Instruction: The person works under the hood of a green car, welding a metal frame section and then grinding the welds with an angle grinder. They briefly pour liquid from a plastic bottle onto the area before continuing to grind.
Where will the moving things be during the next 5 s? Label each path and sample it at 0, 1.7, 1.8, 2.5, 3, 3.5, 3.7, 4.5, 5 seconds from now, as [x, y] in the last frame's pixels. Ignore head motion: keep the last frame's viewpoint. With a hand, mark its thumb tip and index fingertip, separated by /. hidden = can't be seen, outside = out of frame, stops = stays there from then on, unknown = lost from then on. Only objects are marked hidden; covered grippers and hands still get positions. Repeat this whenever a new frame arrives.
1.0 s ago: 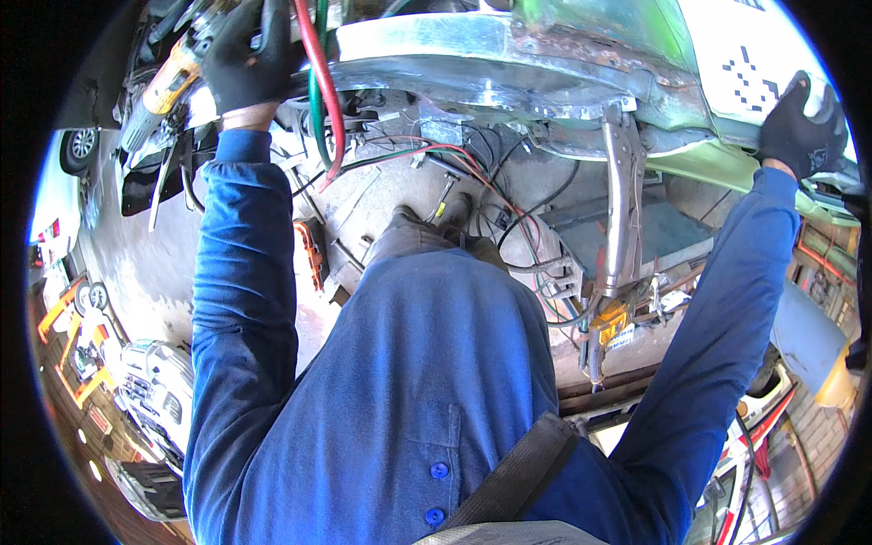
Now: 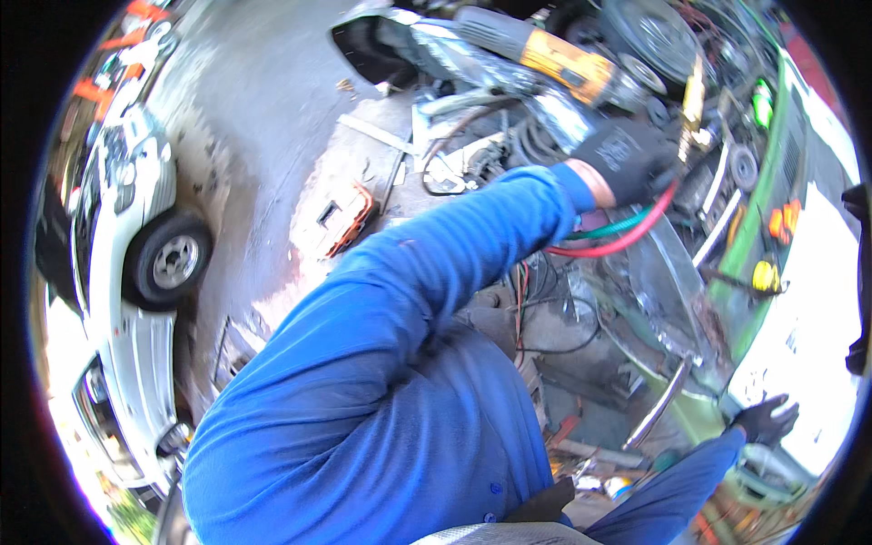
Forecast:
orange angle grinder: [559, 60] [559, 60] [559, 60] [559, 60] [559, 60] [559, 60] [559, 60] [554, 54] [368, 54]
left hand: [659, 178]/[665, 165] [366, 346]/[364, 345] [381, 354]/[382, 349] [362, 321]/[363, 322] [373, 275]/[371, 273] [384, 51]/[390, 31] [454, 15]/outside [498, 50]/[514, 23] [339, 87]/[334, 67]
right hand: [785, 394]/[798, 403] [791, 258]/[812, 262] [802, 299]/[821, 304] [782, 372]/[800, 379] [785, 383]/[801, 391] [749, 476]/[772, 462] [682, 478]/[710, 460] [479, 406]/[492, 403] [491, 404]/[504, 397]

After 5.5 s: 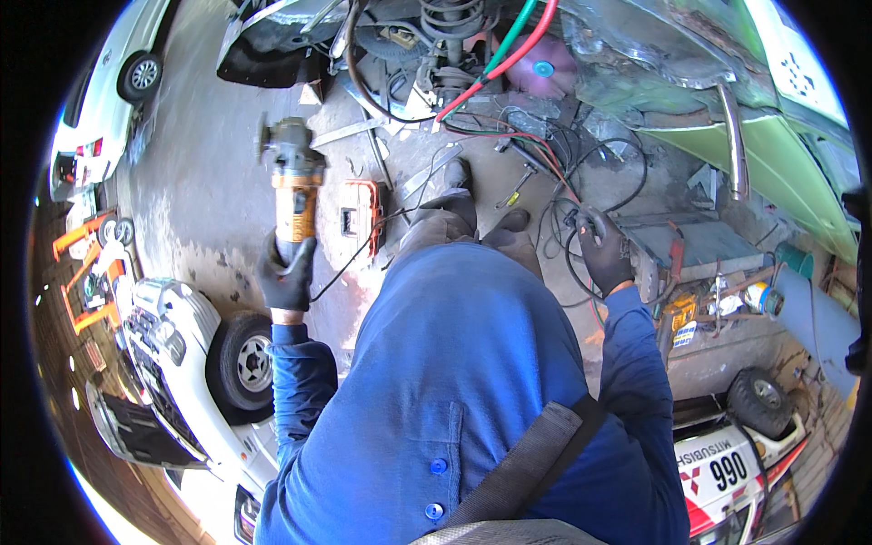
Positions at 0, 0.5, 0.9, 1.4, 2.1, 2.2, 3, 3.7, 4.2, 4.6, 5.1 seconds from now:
orange angle grinder: [296, 207] [452, 175] [500, 180] [510, 179] [444, 175] [442, 174] [481, 183] [211, 83] outside outside outside
left hand: [309, 239]/[292, 228] [428, 225]/[415, 184] [456, 220]/[466, 177] [470, 225]/[490, 169] [423, 233]/[432, 168] [422, 229]/[432, 166] [458, 231]/[469, 169] [246, 126]/[224, 97] outside outside outside
right hand: [581, 228]/[583, 209] [511, 189]/[511, 143] [536, 192]/[537, 164] [554, 198]/[548, 166] [475, 192]/[482, 164] [472, 188]/[479, 163] [510, 207]/[517, 170] unknown

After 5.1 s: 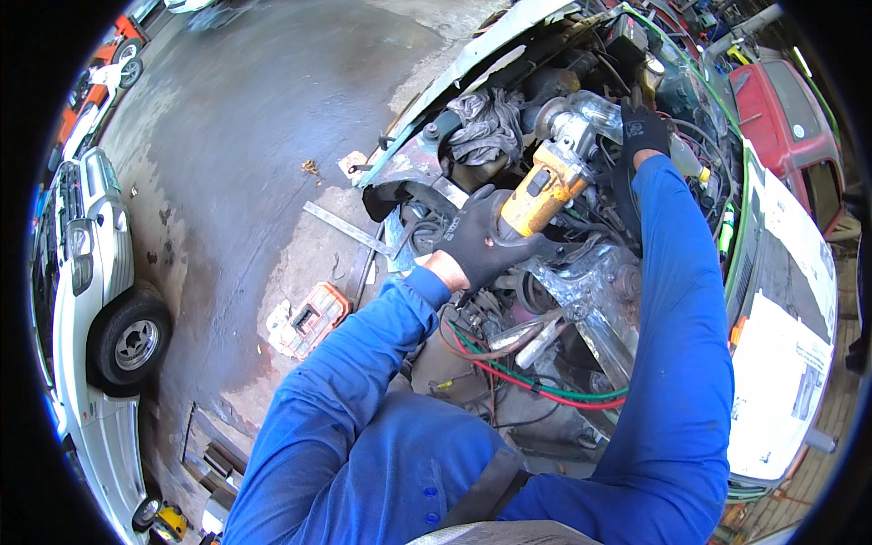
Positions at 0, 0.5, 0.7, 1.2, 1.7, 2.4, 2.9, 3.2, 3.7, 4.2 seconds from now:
orange angle grinder: [545, 188] [525, 173] [527, 164] [517, 140] [514, 132] [512, 122] [516, 132] [515, 129] [514, 131] [516, 138]
clear plastic bottle with green label: [620, 127] [730, 289] [766, 429] outside outside outside outside outside outside [685, 544]
left hand: [539, 248]/[521, 206] [521, 228]/[512, 195] [520, 210]/[504, 183] [507, 179]/[493, 152] [502, 165]/[492, 142] [495, 161]/[485, 135] [504, 166]/[494, 140] [503, 166]/[489, 139] [504, 166]/[491, 144] [512, 177]/[498, 152]
right hand: [631, 123]/[623, 97] [714, 193]/[765, 161] [786, 391]/[822, 370] [678, 533]/outside [676, 539]/outside outside [669, 538]/outside outside outside [669, 533]/[684, 538]

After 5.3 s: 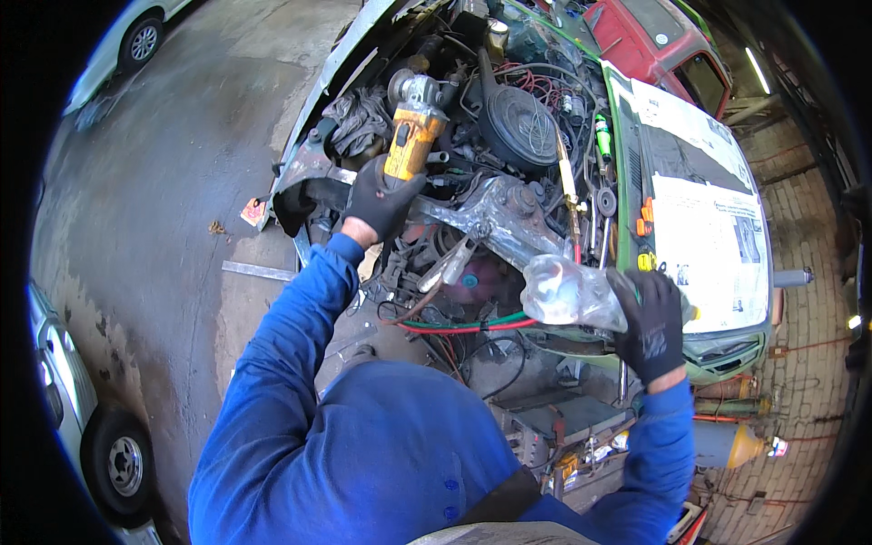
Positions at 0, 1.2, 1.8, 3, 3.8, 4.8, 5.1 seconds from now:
orange angle grinder: [411, 140] [417, 155] [412, 153] [465, 264] [550, 365] [559, 345] [561, 340]
clear plastic bottle with green label: [597, 297] [476, 91] [479, 88] [489, 87] stops
left hand: [423, 183]/[404, 170] [428, 196]/[410, 169] [422, 191]/[402, 172] [445, 330]/[433, 280] [532, 391]/[529, 366] [544, 366]/[548, 335] [543, 359]/[555, 322]
right hand: [627, 322]/[615, 273] [487, 109]/[478, 70] [472, 107]/[497, 69] [514, 393]/[539, 362] [551, 371]/[560, 361] [572, 350]/[555, 339] [577, 346]/[557, 333]

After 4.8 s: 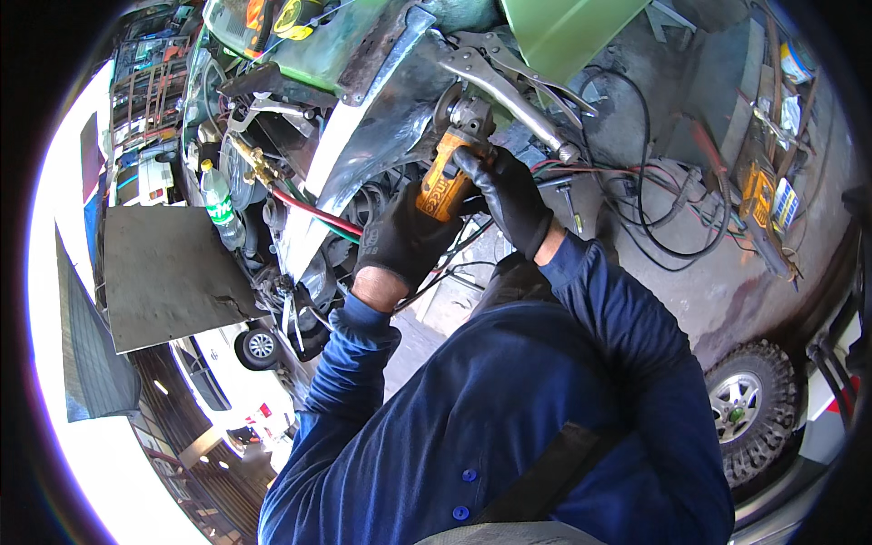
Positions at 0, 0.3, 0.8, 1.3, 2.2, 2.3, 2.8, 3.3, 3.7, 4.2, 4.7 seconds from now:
orange angle grinder: [451, 173] [448, 162] [439, 163] [432, 169] [425, 167] [425, 166] [426, 162] [429, 163] [434, 189] [434, 171] [430, 164]
left hand: [459, 227]/[427, 189] [451, 219]/[413, 170] [428, 217]/[401, 180] [428, 217]/[397, 188] [423, 218]/[387, 190] [424, 218]/[388, 188] [422, 212]/[391, 179] [423, 207]/[396, 183] [425, 230]/[402, 208] [426, 214]/[402, 196] [425, 211]/[396, 187]
right hand: [459, 160]/[457, 158] [463, 140]/[451, 151] [450, 148]/[441, 151] [443, 148]/[434, 152] [436, 146]/[425, 143] [436, 147]/[425, 144] [437, 150]/[424, 150] [441, 158]/[431, 153] [447, 177]/[447, 171] [449, 147]/[443, 165] [448, 138]/[435, 158]

